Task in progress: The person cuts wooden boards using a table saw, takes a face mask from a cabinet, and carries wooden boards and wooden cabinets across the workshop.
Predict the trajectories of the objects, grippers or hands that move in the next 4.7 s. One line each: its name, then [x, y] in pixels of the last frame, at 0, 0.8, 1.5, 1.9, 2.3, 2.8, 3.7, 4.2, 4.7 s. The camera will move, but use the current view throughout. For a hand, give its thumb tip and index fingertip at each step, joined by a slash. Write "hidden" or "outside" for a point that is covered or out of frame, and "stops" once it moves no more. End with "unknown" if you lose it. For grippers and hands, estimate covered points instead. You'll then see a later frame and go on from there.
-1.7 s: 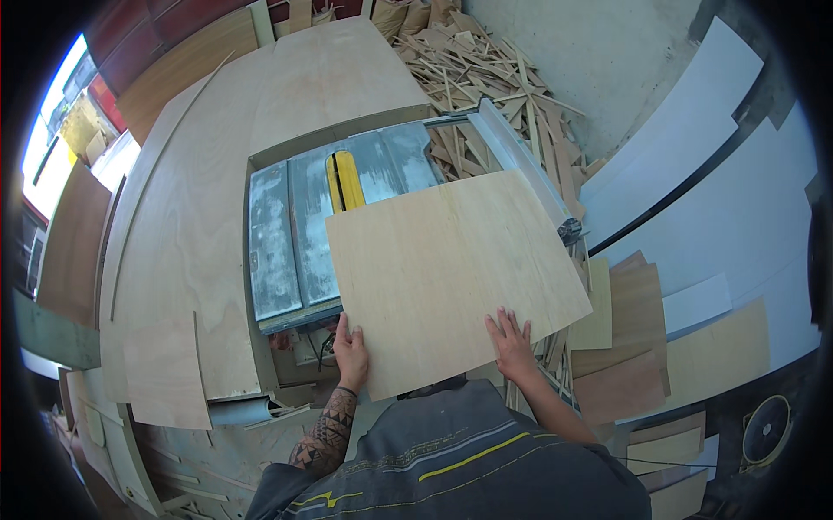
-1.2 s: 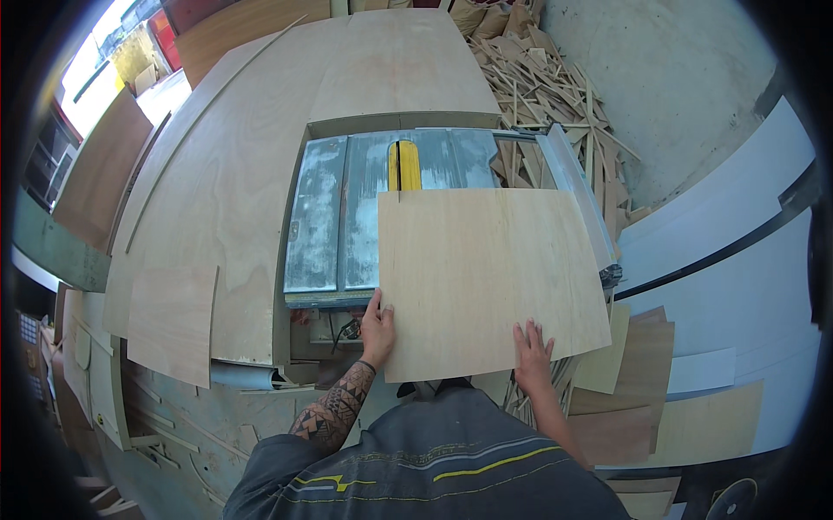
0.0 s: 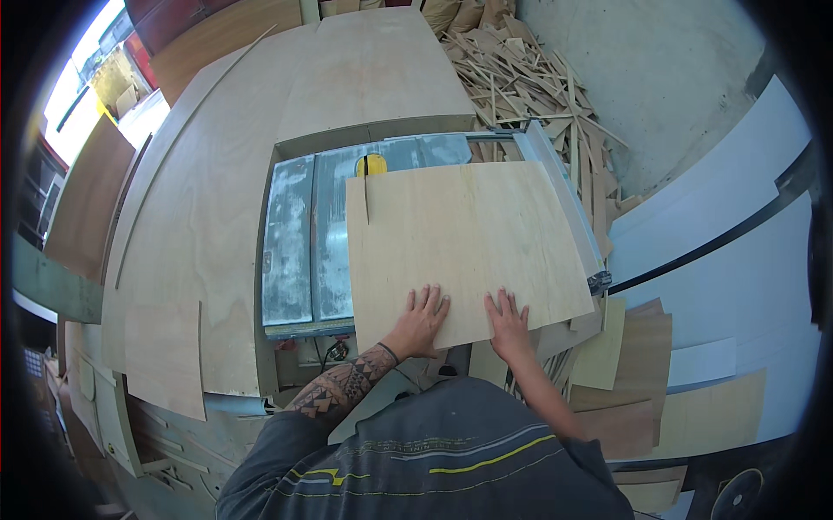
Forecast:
wide pale plywood board: [466, 250] [462, 233] [453, 183] [447, 171] [441, 167] [440, 161] [275, 167] [158, 375] [142, 391]
left hand: [437, 351]/[445, 299] [437, 322]/[434, 289] [430, 266]/[424, 239] [423, 240]/[420, 217] [421, 219]/[418, 203] [461, 255]/[457, 235] [197, 393]/[210, 374] [163, 444]/[173, 422] [166, 407]/[169, 404]
right hand: [500, 327]/[490, 297] [520, 297]/[522, 304] [512, 243]/[511, 253] [504, 222]/[504, 229] [504, 207]/[502, 215] [500, 188]/[493, 191] [371, 182]/[356, 177] [202, 345]/[202, 339] [299, 427]/[304, 419]

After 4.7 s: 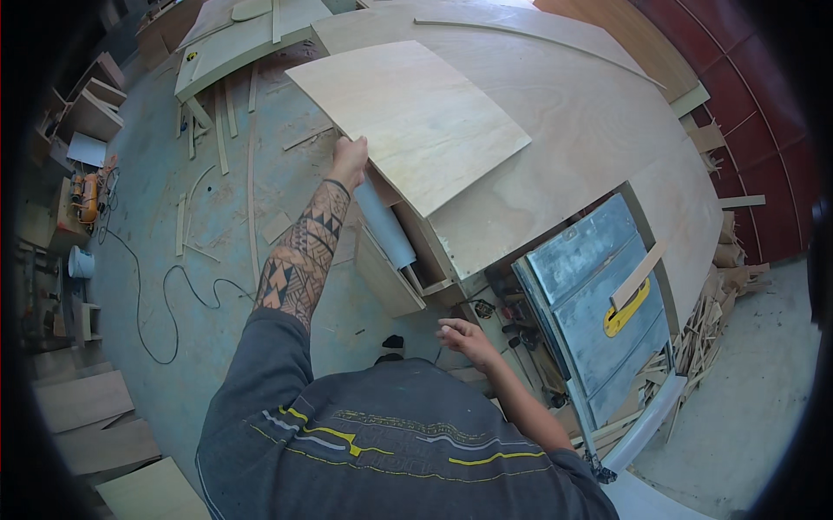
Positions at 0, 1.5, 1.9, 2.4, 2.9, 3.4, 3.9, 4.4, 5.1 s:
wide pale plywood board: [410, 117] [482, 133] stops
narrow pale plywood board: [384, 276] [351, 318] [236, 347] [584, 348] [565, 420] [577, 418] [583, 414] [592, 408] [606, 396]
left hand: [369, 139]/[370, 141] [323, 331]/[323, 328] [243, 495]/[230, 456] [390, 477]/[397, 413] [526, 357]/[525, 351] [545, 359]/[553, 338] [533, 415]/[570, 406] [545, 413]/[580, 400] [562, 397]/[594, 384]
right hand: [446, 330]/[443, 324] [473, 406]/[479, 397] [454, 405]/[447, 388] [637, 402]/[633, 372] [570, 484]/[578, 464] [554, 467]/[552, 461] [561, 464]/[558, 460] [571, 461]/[557, 462] [587, 444]/[572, 451]

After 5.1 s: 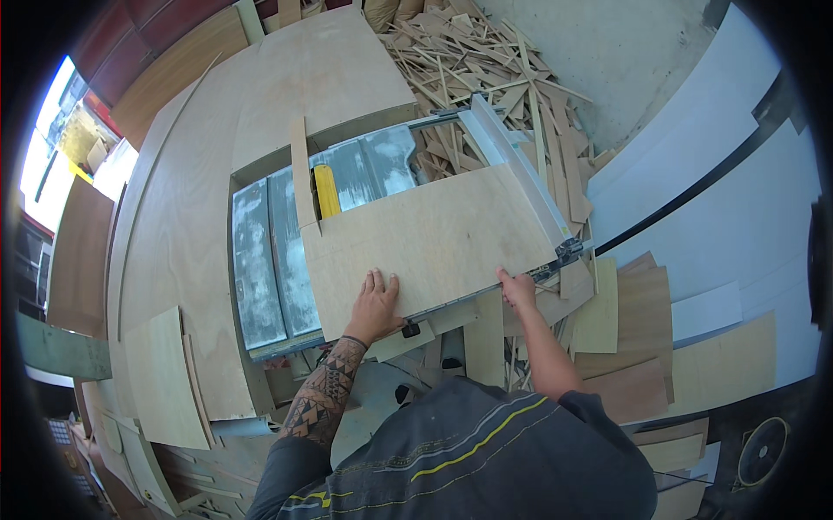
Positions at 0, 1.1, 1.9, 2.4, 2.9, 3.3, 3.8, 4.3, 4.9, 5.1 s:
narrow pale plywood board: [427, 247] [416, 209] [407, 182] [405, 172] [392, 163] [414, 149] [280, 217] [177, 379] [177, 387] [177, 387]
left hand: [402, 320]/[394, 276] [397, 273]/[384, 241] [389, 239]/[376, 212] [386, 225]/[375, 200] [389, 227]/[375, 204] [427, 369]/[424, 355] [278, 334]/[273, 316] [169, 409]/[168, 405] [309, 408]/[314, 407] [318, 412]/[318, 416]
right hand: [497, 268]/[504, 287] [487, 228]/[489, 241] [477, 197]/[479, 210] [473, 186]/[475, 198] [462, 176]/[464, 183] [481, 149]/[478, 153] [339, 253]/[329, 248] [300, 443]/[294, 429] [409, 424]/[411, 408] [422, 419]/[426, 402]

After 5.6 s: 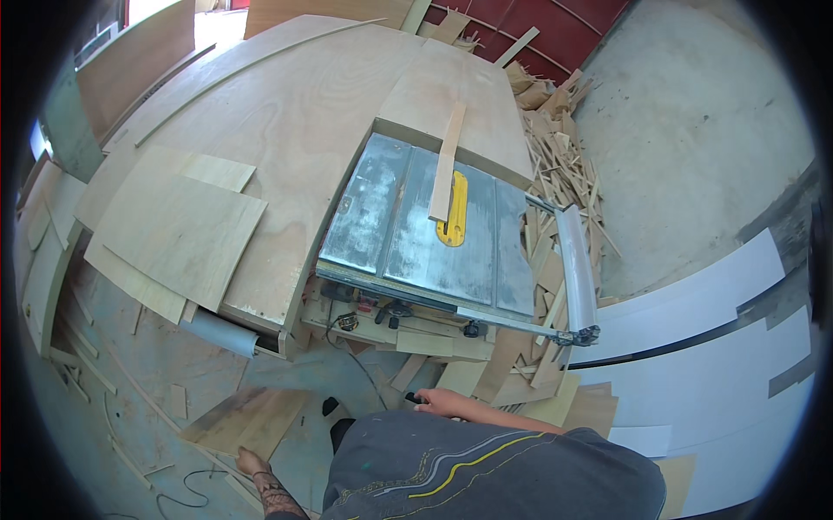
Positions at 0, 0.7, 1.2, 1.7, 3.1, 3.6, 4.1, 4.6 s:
gray-streaked plywood board: [247, 422] [87, 351] [459, 308] [486, 323] [493, 299] [500, 289] [504, 281] [505, 276]
left hand: [242, 444]/[247, 445] outside [341, 359]/[343, 350] [402, 331]/[394, 327] [454, 343]/[473, 313] [455, 330]/[474, 299] [452, 314]/[470, 285] [475, 315]/[480, 287]
right hand: [416, 408]/[415, 395] [416, 342]/[391, 334] [545, 339]/[519, 328] [546, 364]/[527, 357] [554, 344]/[535, 339] [553, 330]/[532, 349] [549, 319]/[532, 347] [540, 324]/[536, 331]

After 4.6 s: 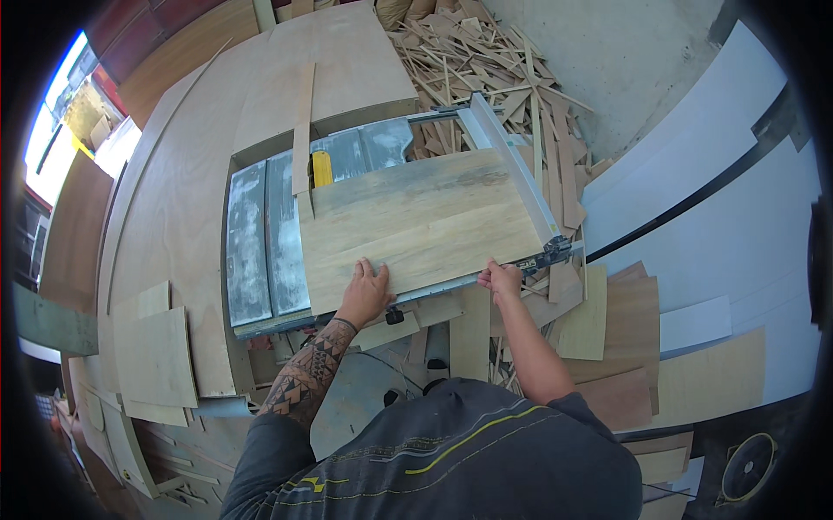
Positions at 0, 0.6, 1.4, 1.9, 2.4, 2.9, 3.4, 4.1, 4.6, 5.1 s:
gray-streaked plywood board: [419, 225] [406, 193] [398, 164] [395, 154] [410, 149] [397, 127] [217, 238] [159, 322] stops
left hand: [391, 296]/[380, 264] [385, 256]/[374, 226] [378, 221]/[367, 192] [373, 204]/[363, 179] [402, 273]/[397, 259] [297, 325]/[309, 311] [386, 454]/[392, 458] outside outside outside
right hand: [487, 257]/[487, 267] [480, 221]/[481, 230] [468, 189]/[469, 197] [463, 176]/[462, 184] [473, 160]/[466, 162] [495, 140]/[482, 134] [261, 232]/[258, 224] [175, 339]/[172, 351] [174, 457]/[184, 461] unknown

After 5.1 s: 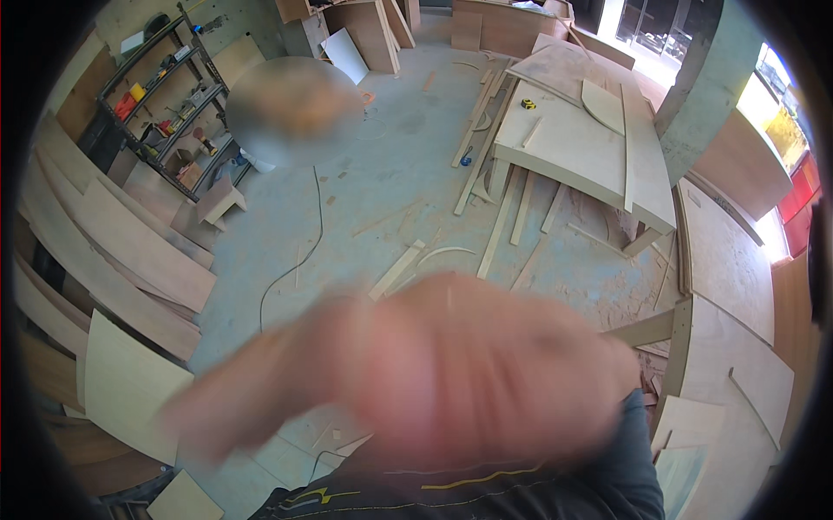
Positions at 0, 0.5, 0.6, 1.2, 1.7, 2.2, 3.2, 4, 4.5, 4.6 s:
left hand: [382, 434]/[379, 434] [342, 235]/[347, 243] [333, 213]/[336, 219] [361, 197]/[358, 205] [359, 123]/[358, 129] [358, 39]/[357, 43] outside outside stops
right hand: [430, 399]/[239, 399] [332, 46]/[306, 47] [367, 77]/[361, 64] [418, 49]/[419, 48] outside [410, 38]/[413, 39] [393, 22]/[395, 22] [358, 15]/[355, 18] stops

